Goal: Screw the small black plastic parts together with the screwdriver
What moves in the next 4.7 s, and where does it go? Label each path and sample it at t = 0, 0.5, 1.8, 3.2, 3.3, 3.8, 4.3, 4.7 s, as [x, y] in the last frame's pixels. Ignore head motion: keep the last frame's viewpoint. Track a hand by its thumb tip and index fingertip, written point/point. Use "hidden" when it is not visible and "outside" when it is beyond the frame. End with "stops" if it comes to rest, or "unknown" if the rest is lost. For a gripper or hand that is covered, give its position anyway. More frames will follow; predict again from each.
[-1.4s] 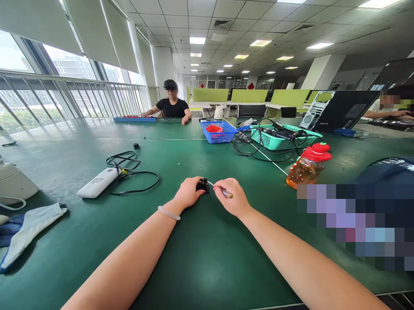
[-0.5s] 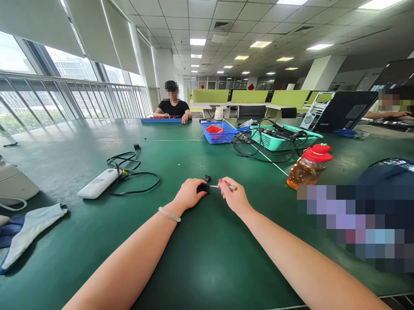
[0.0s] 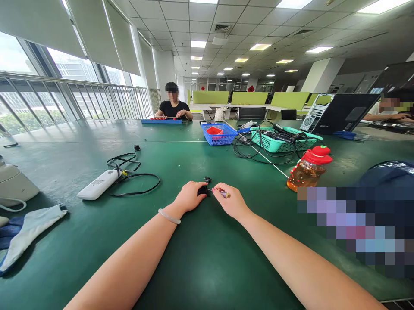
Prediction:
small screwdriver: [220, 192] [219, 198] [217, 194] [229, 182] [228, 181] [219, 184] [218, 186] [226, 182]
left hand: [205, 194]/[207, 184] [206, 195]/[208, 185] [206, 196]/[207, 186] [193, 183]/[197, 178] [190, 185]/[195, 182] [199, 185]/[200, 185] [199, 191]/[199, 184] [207, 196]/[206, 188]
right hand: [213, 188]/[215, 195] [212, 194]/[215, 203] [210, 194]/[209, 198] [224, 179]/[223, 181] [223, 180]/[222, 182] [218, 186]/[214, 183] [216, 189]/[212, 185] [231, 175]/[224, 181]

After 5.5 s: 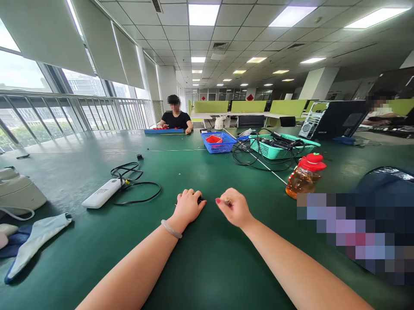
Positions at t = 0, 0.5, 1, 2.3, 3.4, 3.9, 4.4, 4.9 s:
black plastic housing: [201, 200] [184, 213] [111, 227] [99, 233] [104, 232] [102, 234] [104, 237] [104, 237]
left hand: [205, 201]/[201, 198] [189, 213]/[186, 211] [122, 226]/[119, 222] [83, 228]/[81, 222] [102, 225]/[104, 221] [107, 230]/[109, 224] [90, 225]/[97, 222] [90, 229]/[95, 221]
right hand: [215, 198]/[226, 211] [228, 188]/[227, 203] [224, 189]/[224, 205] [220, 193]/[222, 208] stops

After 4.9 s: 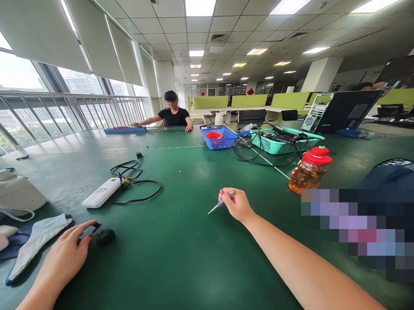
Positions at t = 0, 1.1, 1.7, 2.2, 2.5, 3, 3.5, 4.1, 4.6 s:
small screwdriver: [221, 203] [221, 203] [220, 202] [220, 203] [219, 204] [208, 219] [219, 197] [216, 207] [212, 218]
black plastic housing: [104, 237] [111, 231] [104, 235] [106, 232] [105, 234] [175, 217] [204, 194] stops
left hand: [89, 228]/[95, 221] [104, 238]/[117, 226] [108, 235]/[114, 225] [105, 234]/[113, 226] [106, 233]/[109, 223] [176, 219]/[182, 205] [206, 197]/[208, 185] [204, 199]/[207, 189] [203, 199]/[207, 189]
right hand: [221, 190]/[222, 205] [221, 190]/[222, 205] [221, 190]/[222, 205] [221, 190]/[222, 205] [217, 196]/[219, 208] [205, 220]/[206, 225] [212, 196]/[214, 203] [208, 205]/[212, 212] [204, 222]/[209, 221]

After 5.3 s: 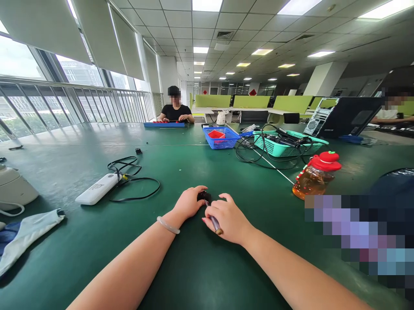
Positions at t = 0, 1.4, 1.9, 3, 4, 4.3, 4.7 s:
small screwdriver: [214, 220] [227, 195] [226, 197] [227, 197] [226, 199] [228, 197] [225, 193]
left hand: [203, 201]/[207, 188] [207, 202]/[208, 191] [207, 203]/[209, 189] [207, 205]/[207, 191] [209, 205]/[209, 191] [207, 197]/[210, 187] [195, 193]/[198, 190]
right hand: [206, 216]/[210, 220] [219, 191]/[221, 198] [221, 189]/[220, 200] [223, 188]/[223, 200] [221, 192]/[221, 203] [224, 189]/[223, 199] [220, 193]/[219, 195]

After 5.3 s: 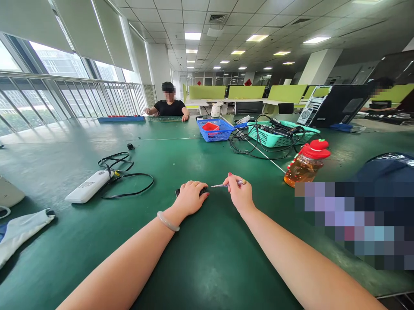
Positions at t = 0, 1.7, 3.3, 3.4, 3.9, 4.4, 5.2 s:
small screwdriver: [228, 184] [225, 187] [224, 187] [224, 187] [224, 188] stops
black plastic housing: [204, 190] [72, 233] [74, 241] [74, 241] [77, 240] [79, 236] [138, 219]
left hand: [208, 193]/[209, 188] [67, 229]/[76, 221] unknown
right hand: [228, 173]/[225, 187] [224, 177]/[221, 190] [222, 177]/[220, 191] [222, 177]/[220, 192] [222, 178]/[220, 192] [221, 177]/[219, 192] [219, 180]/[217, 194]

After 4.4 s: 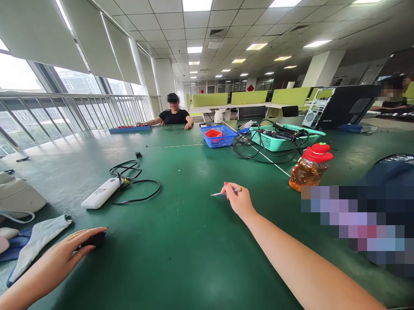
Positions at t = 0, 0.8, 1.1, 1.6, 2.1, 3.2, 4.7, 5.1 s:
small screwdriver: [226, 192] [225, 194] [222, 190] [210, 199] [215, 208] [212, 216] [213, 207] [220, 193]
black plastic housing: [94, 239] [148, 222] [201, 200] [202, 193] [201, 196] [202, 197] [200, 194] [200, 194]
left hand: [93, 245]/[104, 230] [146, 230]/[152, 214] [201, 202]/[208, 197] [204, 197]/[209, 192] [204, 201]/[207, 191] [203, 201]/[207, 190] [203, 200]/[205, 188] [204, 200]/[204, 182]
right hand: [225, 183]/[223, 198] [222, 185]/[221, 199] [219, 188]/[217, 194] [207, 203]/[206, 201] [207, 204]/[212, 212] [202, 212]/[208, 216] [208, 204]/[209, 209] [212, 194]/[215, 196]

